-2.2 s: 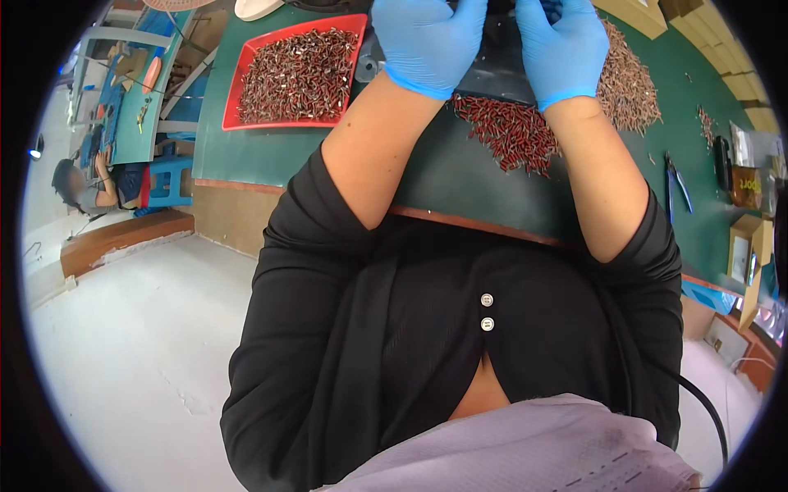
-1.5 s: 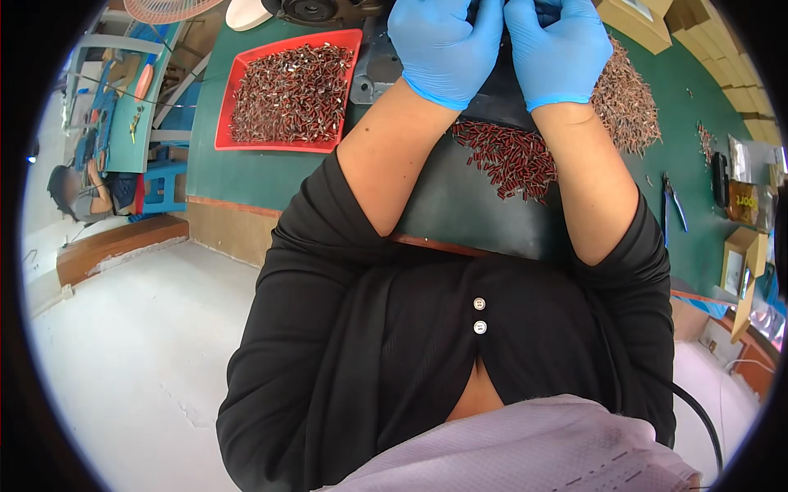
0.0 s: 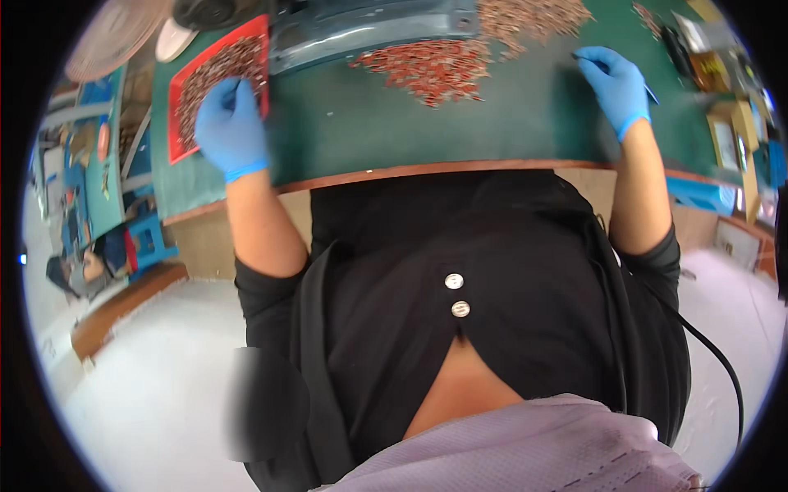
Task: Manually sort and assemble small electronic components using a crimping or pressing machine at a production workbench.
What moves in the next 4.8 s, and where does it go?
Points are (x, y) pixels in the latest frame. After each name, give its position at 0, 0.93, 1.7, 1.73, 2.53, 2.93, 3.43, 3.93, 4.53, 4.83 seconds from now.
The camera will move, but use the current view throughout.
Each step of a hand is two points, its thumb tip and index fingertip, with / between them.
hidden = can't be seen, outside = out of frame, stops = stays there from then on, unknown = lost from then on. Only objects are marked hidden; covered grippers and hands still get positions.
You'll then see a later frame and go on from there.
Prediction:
short copper wire: hidden (483, 105) (481, 111) (483, 106) (503, 147) (442, 208) (358, 38) hidden hidden hidden
small red component with leads: hidden hidden hidden hidden hidden (411, 245) (348, 59) outside outside outside
left hand: (243, 80)/(236, 78) (456, 121)/(455, 91) (374, 96)/(368, 85) (374, 94)/(367, 83) (374, 193)/(374, 182) (423, 277)/(420, 249) (345, 72)/(341, 64) outside outside outside
right hand: (577, 61)/(575, 53) (495, 110)/(496, 107) (490, 113)/(488, 109) (494, 110)/(492, 106) (510, 161)/(504, 150) (457, 223)/(453, 207) (370, 49)/(369, 43) outside outside outside

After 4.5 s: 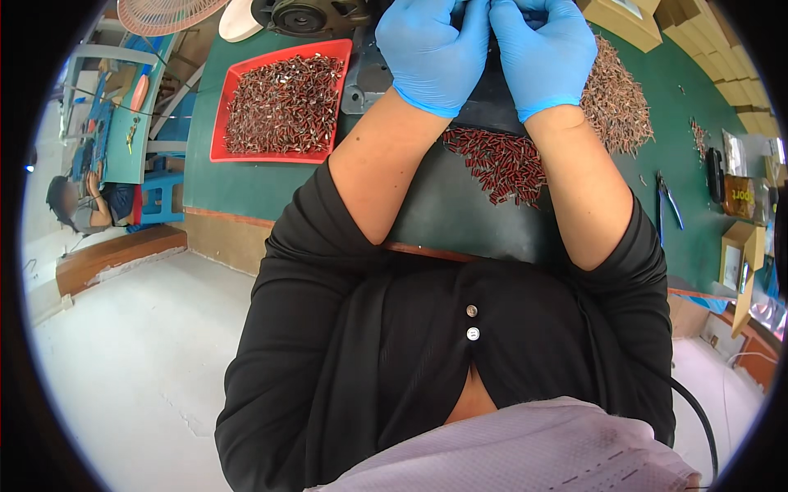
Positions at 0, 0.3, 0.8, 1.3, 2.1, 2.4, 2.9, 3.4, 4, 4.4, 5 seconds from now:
small red component with leads: (451, 53) (437, 69) (416, 93) hidden hidden hidden hidden hidden hidden hidden hidden
short copper wire: hidden hidden hidden hidden hidden (560, 246) (533, 293) (535, 299) (525, 305) (517, 304) (575, 237)
left hand: outside/(473, 4) outside/(474, 6) (405, 108)/(397, 101) (446, 193)/(448, 186) (437, 200)/(438, 197) (504, 261)/(512, 248) (525, 301)/(529, 284) (520, 303)/(527, 299) (510, 310)/(514, 302) (503, 314)/(509, 305) (368, 191)/(371, 182)
right hand: (501, 0)/(510, 8) outside/(508, 8) (595, 135)/(594, 125) (613, 201)/(614, 184) (569, 227)/(574, 219) (565, 255)/(561, 243) (549, 299)/(545, 293) (546, 302)/(540, 286) (531, 311)/(527, 300) (518, 304)/(514, 294) (578, 245)/(578, 235)

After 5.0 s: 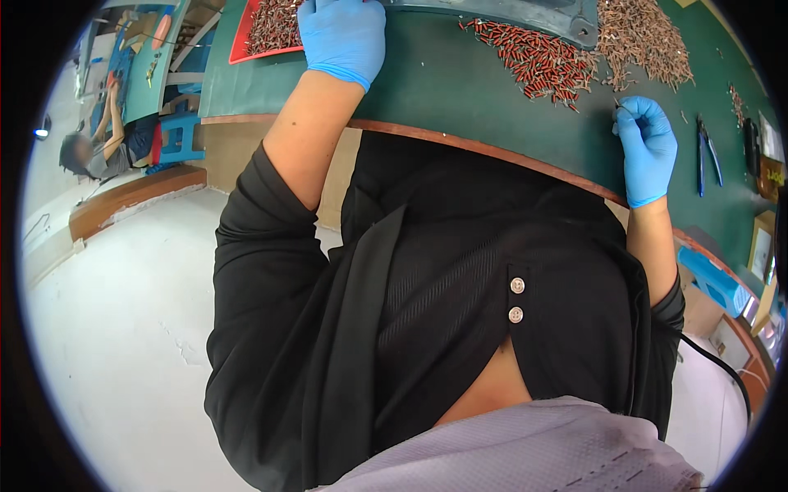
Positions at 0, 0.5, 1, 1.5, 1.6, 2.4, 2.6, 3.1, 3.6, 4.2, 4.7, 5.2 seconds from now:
short copper wire: (617, 103) (619, 101) (621, 100) (616, 96) (622, 96) (618, 107) (566, 121) (586, 104) (571, 39) hidden hidden hidden
small red component with leads: hidden hidden hidden hidden hidden (503, 32) (561, 81) (571, 95) (557, 41) hidden hidden hidden
left hand: (388, 5)/(392, 2) outside (331, 8)/outside outside outside (495, 40)/(496, 37) (554, 84)/(559, 73) (554, 102)/(562, 86) (547, 53)/(546, 39) unknown

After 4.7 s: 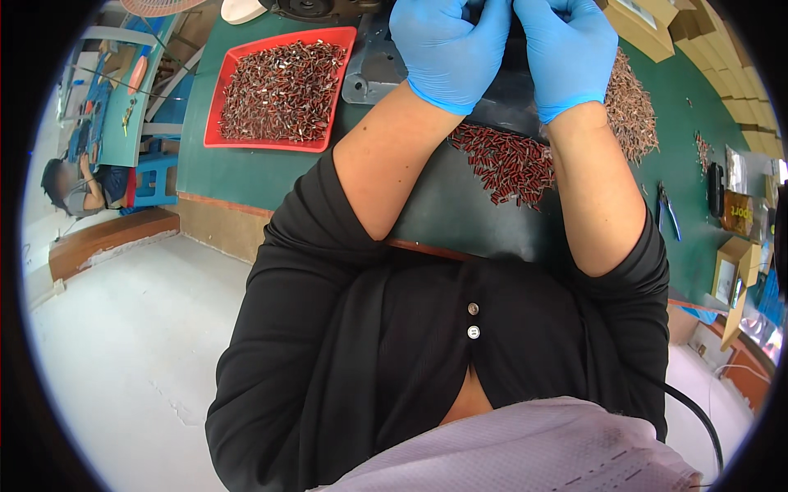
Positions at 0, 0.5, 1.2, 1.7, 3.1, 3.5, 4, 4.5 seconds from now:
short copper wire: hidden hidden hidden hidden hidden (592, 228) (562, 245) (545, 257)
small red component with leads: hidden hidden hidden hidden hidden hidden (537, 229) (540, 258)
left hand: outside/(484, 20) (498, 7)/(477, 32) (335, 129)/(327, 124) (358, 157)/(355, 152) (539, 241)/(541, 219) (521, 229)/(523, 222) (525, 232)/(531, 211) (532, 263)/(537, 245)
right hand: (523, 2)/(529, 8) (523, 15)/(531, 27) (609, 200)/(609, 190) (613, 202)/(618, 195) (596, 239)/(596, 232) (590, 235)/(593, 231) (564, 254)/(565, 248) (543, 267)/(550, 259)

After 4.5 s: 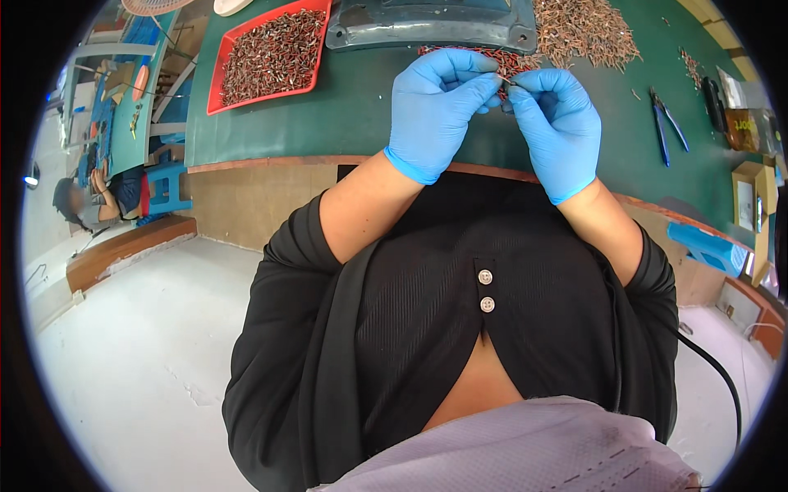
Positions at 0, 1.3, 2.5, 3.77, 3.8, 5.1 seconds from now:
short copper wire: (508, 82) (484, 57) hidden hidden hidden hidden
small red component with leads: (500, 77) (477, 62) outside hidden hidden hidden
left hand: (492, 81)/(493, 67) (466, 71)/(464, 59) outside (314, 37)/(308, 35) (316, 46)/(310, 43) (521, 90)/(525, 73)
right hand: (512, 95)/(515, 84) (489, 56)/(490, 50) outside (590, 56)/(588, 51) (591, 64)/(590, 57) (572, 70)/(568, 66)

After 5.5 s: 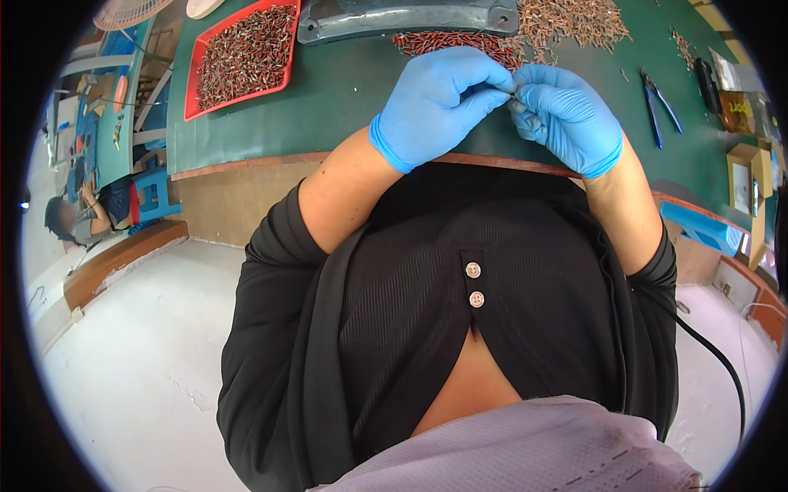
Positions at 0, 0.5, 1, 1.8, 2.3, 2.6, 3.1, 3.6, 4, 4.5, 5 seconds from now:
short copper wire: (513, 93) (511, 95) (507, 84) (509, 84) (480, 95) (499, 92) (483, 49) hidden hidden hidden hidden
small red component with leads: hidden hidden hidden (457, 87) (479, 75) (492, 89) (473, 55) hidden hidden hidden outside
left hand: (497, 97)/(508, 84) (499, 104)/(504, 90) (420, 52)/(419, 44) (445, 91)/(444, 82) (471, 82)/(477, 72) (486, 93)/(490, 93) (463, 66)/(461, 48) outside outside outside outside
right hand: (523, 90)/(510, 87) (523, 96)/(507, 90) (511, 87)/(508, 83) (514, 87)/(513, 83) (492, 104)/(493, 89) (501, 97)/(509, 87) (491, 52)/(482, 44) outside outside outside outside

